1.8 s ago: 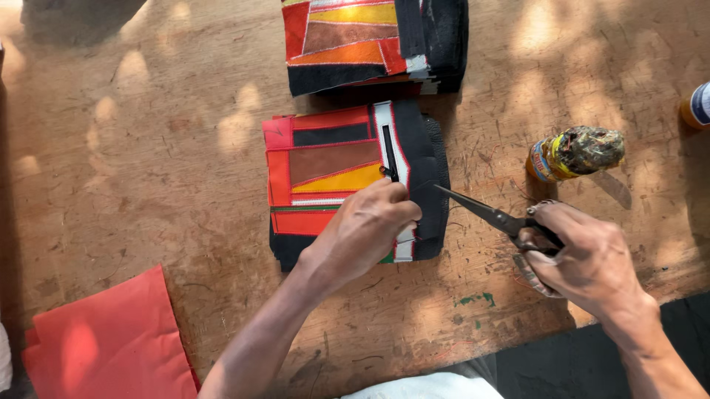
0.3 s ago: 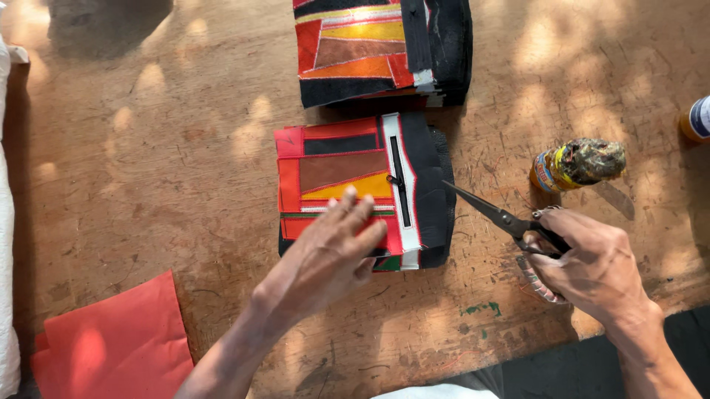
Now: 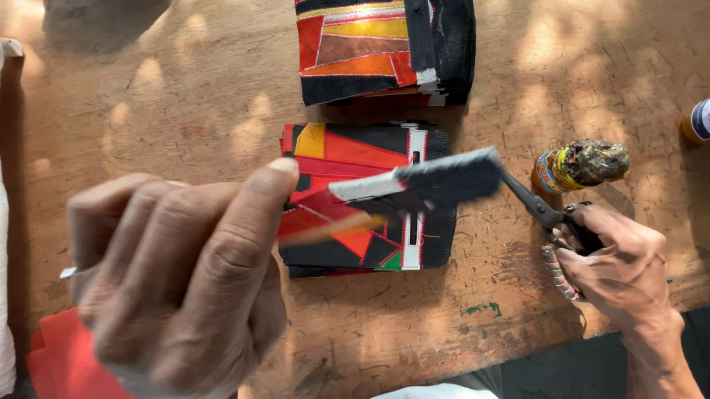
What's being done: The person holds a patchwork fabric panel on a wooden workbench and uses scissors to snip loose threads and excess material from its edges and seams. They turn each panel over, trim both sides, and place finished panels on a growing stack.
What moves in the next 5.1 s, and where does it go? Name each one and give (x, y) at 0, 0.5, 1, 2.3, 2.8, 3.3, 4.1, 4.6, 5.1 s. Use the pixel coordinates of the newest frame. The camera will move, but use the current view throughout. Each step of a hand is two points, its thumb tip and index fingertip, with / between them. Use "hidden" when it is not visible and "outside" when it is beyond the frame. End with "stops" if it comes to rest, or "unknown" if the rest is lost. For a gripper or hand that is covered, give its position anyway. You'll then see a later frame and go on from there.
black scissors with wrapped handles: (541, 211) (509, 230) (482, 221) (475, 206) (475, 207) (467, 204) (496, 229) (479, 219) (473, 219)
patchwork panel with brown and yellow bands: (372, 199) (365, 229) stops
left hand: (275, 210)/(289, 180) (373, 173)/(375, 160) (378, 163)/(389, 169) (382, 157)/(388, 161) (383, 160)/(388, 160) (397, 165)/(392, 168) (401, 197)/(401, 197) (406, 178)/(396, 176) (373, 157)/(362, 156)
right hand: (559, 241)/(573, 218) (535, 256)/(544, 229) (500, 246)/(513, 215) (498, 233)/(510, 196) (497, 238)/(509, 199) (492, 230)/(502, 193) (521, 254)/(540, 244) (498, 250)/(511, 207) (488, 248)/(517, 241)

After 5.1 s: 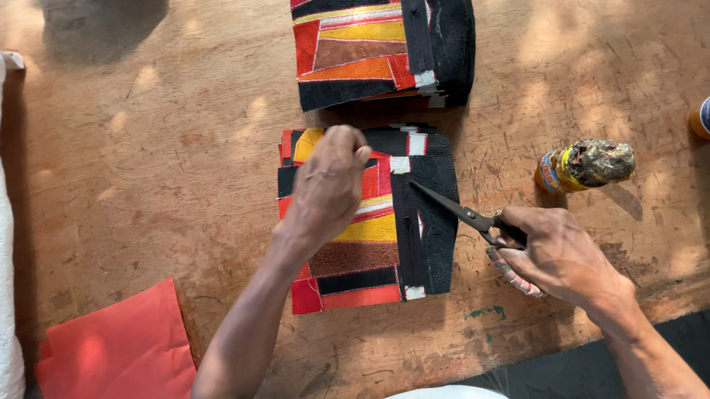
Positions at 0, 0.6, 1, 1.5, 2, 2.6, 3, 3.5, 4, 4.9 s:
black scissors with wrapped handles: (476, 219) (486, 211) (475, 217) (472, 217) (492, 222) (498, 252) (484, 250) (513, 252) (483, 260) (514, 232)
patchwork panel with brown and yellow bands: (367, 234) (370, 242) (379, 21) (380, 27) (382, 39) stops
patchwork panel with orange rays and yellow corner: (383, 143) (383, 143) (383, 143) (383, 143) (383, 143) (374, 203) (374, 203) (371, 201) (374, 204) (377, 194)
left hand: (374, 159)/(363, 158) (352, 200)/(352, 180) outside (364, 123)/(323, 19) (430, 253)/(436, 233) (414, 223)/(406, 222) (419, 219)/(411, 222) (417, 241)/(411, 243) (418, 230)/(408, 228) (357, 248)/(372, 233)
right hand: (492, 249)/(521, 242) (497, 242)/(505, 235) (486, 249)/(498, 251) (487, 246)/(496, 235) (506, 238)/(512, 237) (517, 272)/(536, 249) (511, 261)/(525, 248) (536, 282)/(549, 240) (514, 273)/(521, 250) (539, 257)/(547, 231)

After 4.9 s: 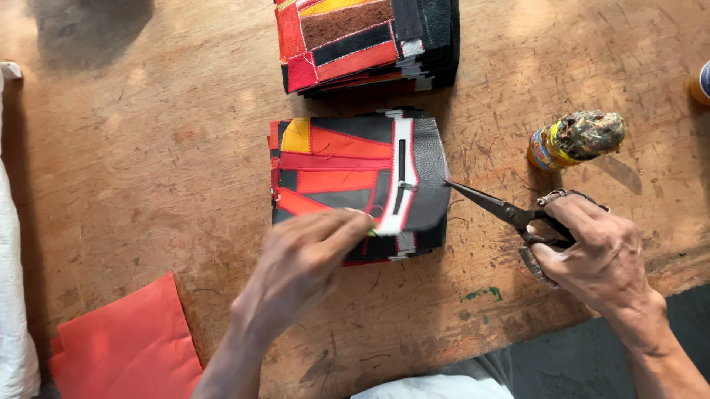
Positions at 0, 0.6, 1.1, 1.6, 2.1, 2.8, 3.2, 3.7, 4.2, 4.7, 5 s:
black scissors with wrapped handles: (513, 214) (504, 211) (469, 211) (462, 205) (456, 208) (465, 213) (458, 201) (474, 209) (468, 215) (452, 202) (459, 200)
patchwork panel with orange rays and yellow corner: (361, 177) (337, 229) (338, 229) (341, 228) stops
left hand: (350, 235)/(364, 220) (351, 166)/(353, 143) (378, 166)/(368, 168) (375, 158)/(363, 165) (367, 152)/(362, 157) (380, 164)/(370, 164) (380, 161)/(371, 163) (341, 163)/(345, 162) (366, 187)/(359, 190) (361, 180)/(353, 183) (367, 185)/(361, 188)
right hand: (539, 238)/(546, 211) (523, 240)/(535, 204) (491, 238)/(502, 200) (487, 231)/(494, 192) (494, 229)/(494, 206) (494, 239)/(501, 201) (483, 221)/(494, 192) (495, 232)/(514, 220) (489, 238)/(502, 215) (484, 211)/(492, 192) (492, 204)/(498, 188)

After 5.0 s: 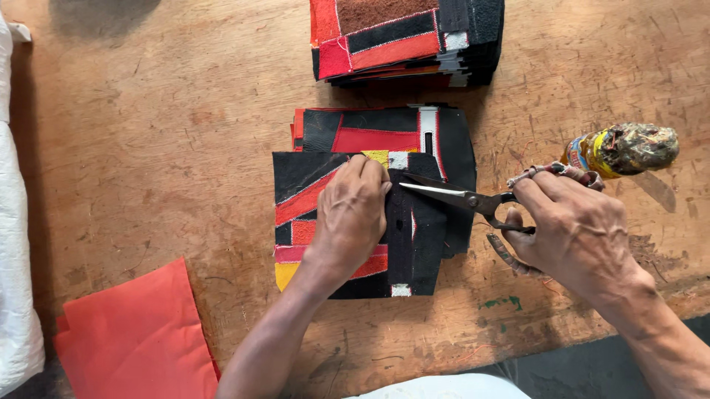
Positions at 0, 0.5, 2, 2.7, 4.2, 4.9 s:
black scissors with wrapped handles: (479, 203) (472, 204) (489, 204) (527, 228) (524, 222) (491, 239)
patchwork panel with orange rays and yellow corner: (359, 224) (359, 225) (360, 225) (379, 158) (407, 19) (407, 19)
patchwork panel with crimson patch and thin green stripe: (386, 132) (386, 132) (386, 132) hidden (380, 185) (380, 182)
left hand: (385, 181)/(379, 183) (385, 177)/(380, 179) (273, 126)/(276, 121) (277, 170)/(231, 180) (417, 204)/(422, 203) (423, 200)/(417, 193)
right hand: (514, 211)/(522, 195) (502, 224)/(515, 207) (513, 227)/(528, 219) (517, 221)/(530, 215) (515, 244)/(540, 233) (514, 246)/(529, 234)

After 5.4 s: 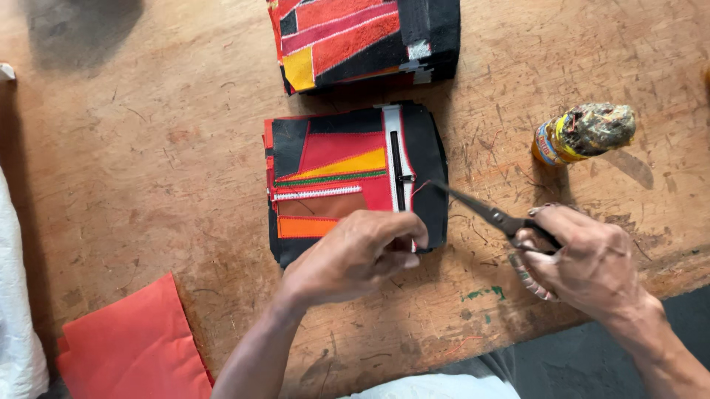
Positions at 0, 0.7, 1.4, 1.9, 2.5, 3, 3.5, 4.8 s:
black scissors with wrapped handles: (503, 221) (509, 236) (529, 211) (508, 205) (505, 206) (508, 209) (553, 185) (480, 212)
patchwork panel with crimson patch and thin green stripe: (358, 184) (358, 184) (360, 184) (360, 184) (361, 184) (359, 184) (319, 190) (349, 221)
left hand: (408, 250)/(414, 239) (395, 223)/(404, 219) (426, 235)/(428, 225) (432, 279)/(437, 239) (398, 213)/(407, 203) (372, 262)/(379, 206) (283, 237)/(295, 210) (389, 156)/(381, 157)
right hand: (526, 236)/(538, 233) (537, 262)/(546, 220) (558, 222)/(571, 212) (533, 224)/(544, 203) (528, 222)/(540, 200) (533, 225)/(544, 206) (575, 203)/(584, 198) (498, 238)/(512, 204)

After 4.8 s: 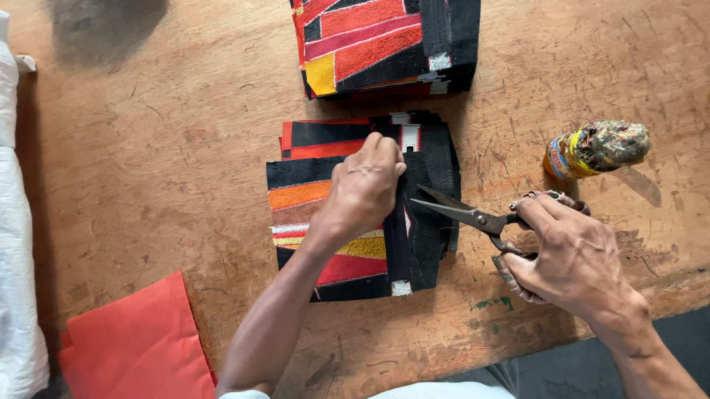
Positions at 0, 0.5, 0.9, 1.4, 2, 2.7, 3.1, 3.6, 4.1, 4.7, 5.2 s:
black scissors with wrapped handles: (487, 223) (469, 201) (482, 204) (477, 214) (466, 209) (482, 206) (517, 209) (499, 211) (507, 225) (514, 242) (475, 232)
patchwork panel with crimson patch and thin green stripe: (357, 226) (358, 227) (358, 227) (356, 226) (358, 226) (376, 226) (379, 29) (387, 23) stops
patchwork panel with green patch and yellow triangle: (355, 135) (355, 135) (355, 135) (355, 135) (355, 135) (355, 135) (355, 135) (355, 135) (364, 181) stops
left hand: (400, 164)/(392, 164) (397, 164)/(387, 162) (372, 181)/(371, 179) (386, 187)/(378, 195) (371, 175)/(367, 179) (326, 230)/(294, 215) (289, 20)/outside (373, 83)/(367, 65) (391, 267)/(398, 184) (395, 209)/(397, 203) (402, 203)/(399, 199)
right hand: (504, 249)/(520, 216) (496, 219)/(506, 189) (511, 229)/(524, 204) (507, 231)/(515, 200) (494, 227)/(501, 210) (495, 234)/(504, 222) (499, 230)/(510, 231) (487, 230)/(498, 233) (507, 246)/(523, 241) (532, 266)/(548, 234) (506, 240)/(518, 229)

